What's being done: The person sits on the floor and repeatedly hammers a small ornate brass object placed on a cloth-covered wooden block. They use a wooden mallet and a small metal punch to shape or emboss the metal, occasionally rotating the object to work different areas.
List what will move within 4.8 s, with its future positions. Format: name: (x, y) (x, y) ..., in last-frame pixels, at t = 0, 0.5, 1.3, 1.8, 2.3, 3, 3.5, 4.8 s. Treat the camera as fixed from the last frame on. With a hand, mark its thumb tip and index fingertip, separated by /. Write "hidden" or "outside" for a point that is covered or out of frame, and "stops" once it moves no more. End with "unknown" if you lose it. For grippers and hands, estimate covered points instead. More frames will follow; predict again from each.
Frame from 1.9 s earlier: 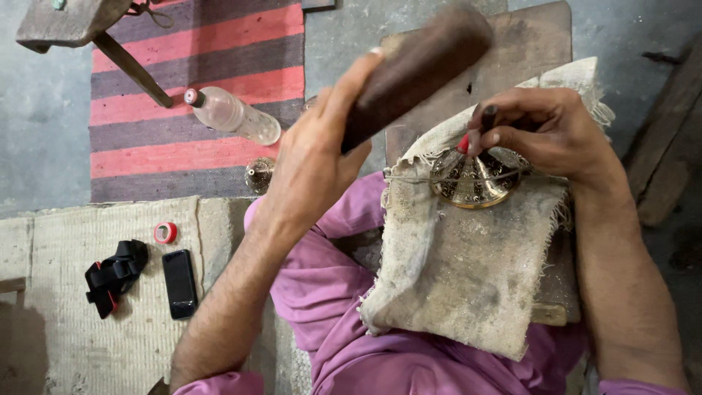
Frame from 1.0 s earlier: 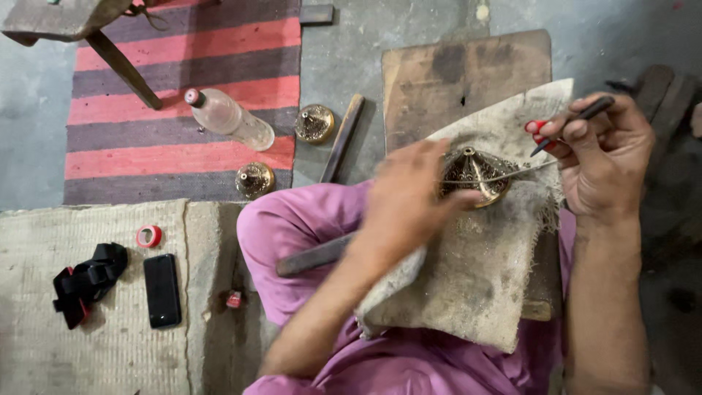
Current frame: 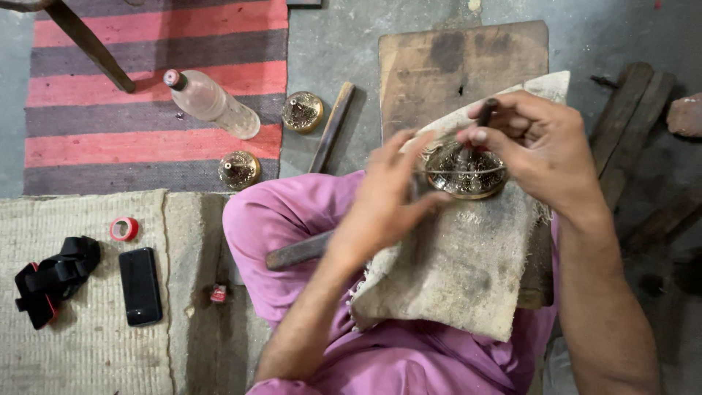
dark wooden mallet: (329, 245) (337, 214) (359, 125) (368, 122) (375, 118) (381, 118) (383, 103) (411, 85)
small metal punch: (482, 124) (468, 125) (467, 125) (468, 126) (469, 124) (469, 128) (470, 127) (476, 124)
left hand: (443, 203)/(427, 134) (353, 236)/(347, 194) (357, 143)/(373, 73) (367, 146)/(376, 72) (358, 141)/(384, 75) (358, 140)/(381, 73) (357, 131)/(382, 70) (354, 107)/(409, 51)

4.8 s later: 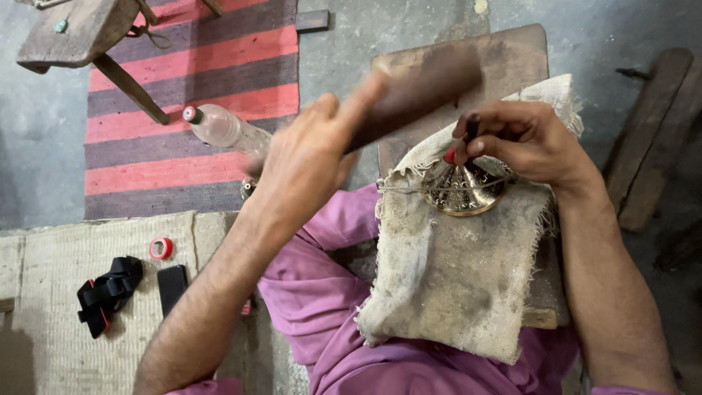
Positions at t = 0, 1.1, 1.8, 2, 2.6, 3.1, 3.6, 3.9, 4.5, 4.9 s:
dark wooden mallet: (373, 118) (328, 260) (328, 260) (328, 260) (328, 260) (330, 236) (312, 160) (319, 155) (328, 163) (336, 146)
small metal punch: (469, 138) (528, 86) (524, 89) (522, 91) (467, 140) (455, 143) stops
left hand: (341, 133)/(384, 78) (470, 214)/(430, 140) (486, 219)/(459, 144) (462, 220)/(463, 145) (397, 230)/(387, 182) (358, 249)/(345, 222) (357, 165)/(334, 92) (346, 160)/(352, 99) (341, 158)/(363, 98) (358, 158)/(365, 97)
right hand: (475, 149)/(460, 136) (529, 78)/(530, 72) (522, 81)/(523, 76) (521, 82)/(524, 77) (460, 150)/(458, 132) (448, 148)/(451, 124) (454, 144)/(455, 126) (456, 142)/(455, 129) (461, 140)/(456, 125) (460, 147)/(457, 125)

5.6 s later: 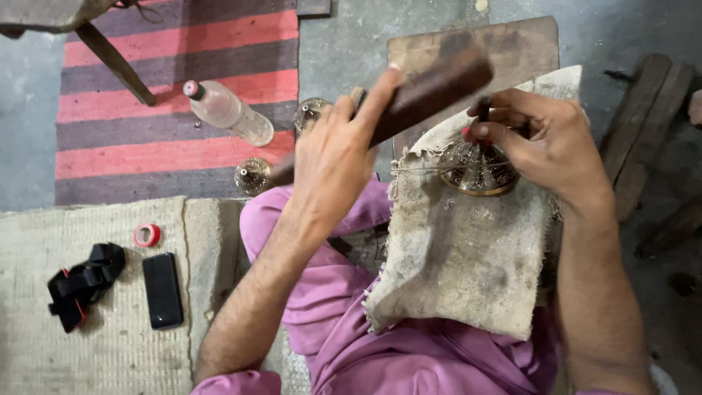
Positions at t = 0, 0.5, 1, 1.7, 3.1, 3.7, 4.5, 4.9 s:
dark wooden mallet: (389, 118) (397, 110) (404, 114) (404, 108) (369, 151) (360, 249) (361, 243) (361, 243)
small metal punch: (483, 121) (485, 122) (487, 122) (490, 125) (541, 88) (506, 121) (512, 135) (485, 125)
ornate brass cone: (479, 166) (479, 166) (479, 166) (479, 166) (479, 166) (473, 163) (297, 93) (294, 107)
left hand: (365, 137)/(391, 70) (375, 135)/(396, 67) (384, 133)/(411, 62) (381, 122)/(421, 57) (376, 171)/(383, 114) (386, 228)/(381, 181) (320, 97)/(262, 54) (306, 82)/(265, 76)
right hand: (483, 131)/(477, 113) (481, 133)/(476, 115) (486, 133)/(478, 115) (490, 136)/(483, 120) (536, 84)/(531, 82) (469, 137)/(508, 137) (489, 110)/(486, 128) (470, 118)/(480, 130)

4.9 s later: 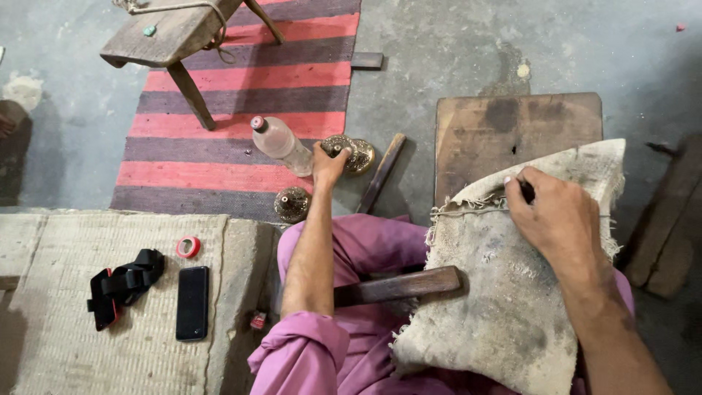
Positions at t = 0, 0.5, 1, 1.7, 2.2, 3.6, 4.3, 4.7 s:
small metal punch: (526, 191) (526, 195) (531, 187) (573, 185) (572, 214) (635, 219) (621, 232) (673, 207)
ornate brass cone: (292, 203) (294, 203) (291, 204) (477, 221) (521, 220) stops
thin pale string: (494, 208) (494, 208) (494, 208) (499, 209) (502, 209) (531, 201) (531, 235) (515, 237)
left hand: (360, 134)/(324, 124) (298, 189)/(280, 182) (302, 186)/(272, 178) (461, 241)/(467, 199) (495, 213)/(484, 178) (477, 209)/(476, 203) (480, 253)/(480, 242) (422, 244)/(421, 233)
right hand: (512, 183)/(521, 194) (511, 188)/(518, 195) (512, 180)/(522, 190) (537, 176)/(543, 165) (525, 211)/(518, 206) (588, 199)/(589, 201) (578, 210)/(572, 220) (653, 205)/(651, 201)

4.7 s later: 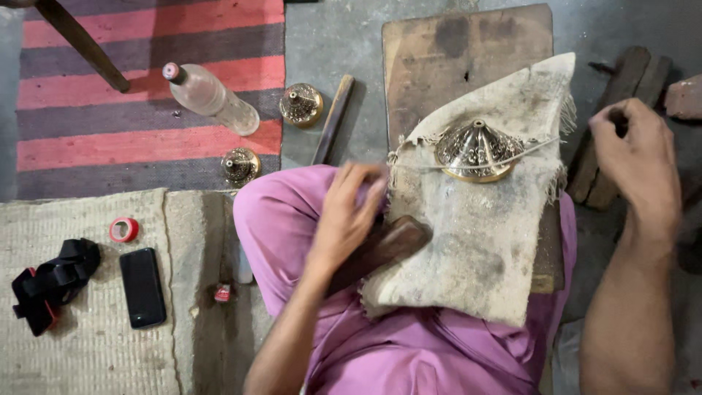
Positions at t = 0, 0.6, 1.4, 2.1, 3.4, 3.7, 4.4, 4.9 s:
dark wooden mallet: (362, 261) (332, 220) (342, 166) (338, 123) (354, 99) (359, 106) stops
small metal punch: (618, 118) (497, 107) (473, 116) (463, 111) (470, 111) (469, 111) (472, 109) (475, 108)
left hand: (379, 186)/(378, 175) (352, 240)/(339, 219) (367, 192)/(349, 153) (357, 148)/(355, 94) (360, 124)/(366, 48) (352, 125)/(376, 58) (363, 131)/(368, 57) (364, 132)/(367, 57)
right hand: (600, 118)/(598, 116) (485, 106)/(493, 87) (465, 105)/(472, 94) (465, 106)/(466, 84) (477, 109)/(474, 92) (467, 110)/(471, 88) (474, 111)/(473, 91) (476, 111)/(471, 90)

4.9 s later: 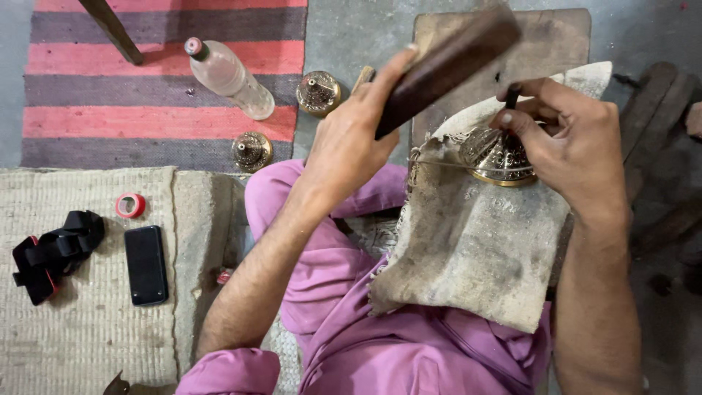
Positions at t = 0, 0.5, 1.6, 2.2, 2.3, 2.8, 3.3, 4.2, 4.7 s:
dark wooden mallet: (408, 97) (408, 105) (416, 107) (425, 104) (418, 104) (421, 110) (431, 103) (422, 99) (423, 87)
left hand: (391, 126)/(408, 48) (385, 128)/(409, 55) (395, 131)/(425, 64) (403, 128)/(438, 57) (394, 133)/(433, 64) (396, 123)/(435, 61) (400, 130)/(445, 56) (401, 115)/(455, 50) (413, 114)/(455, 41)
right hand: (508, 114)/(506, 91) (507, 112)/(506, 93) (511, 121)/(503, 99) (508, 127)/(502, 107) (508, 127)/(500, 109) (510, 128)/(502, 113) (512, 130)/(502, 116) (515, 130)/(497, 116) (518, 130)/(502, 122)

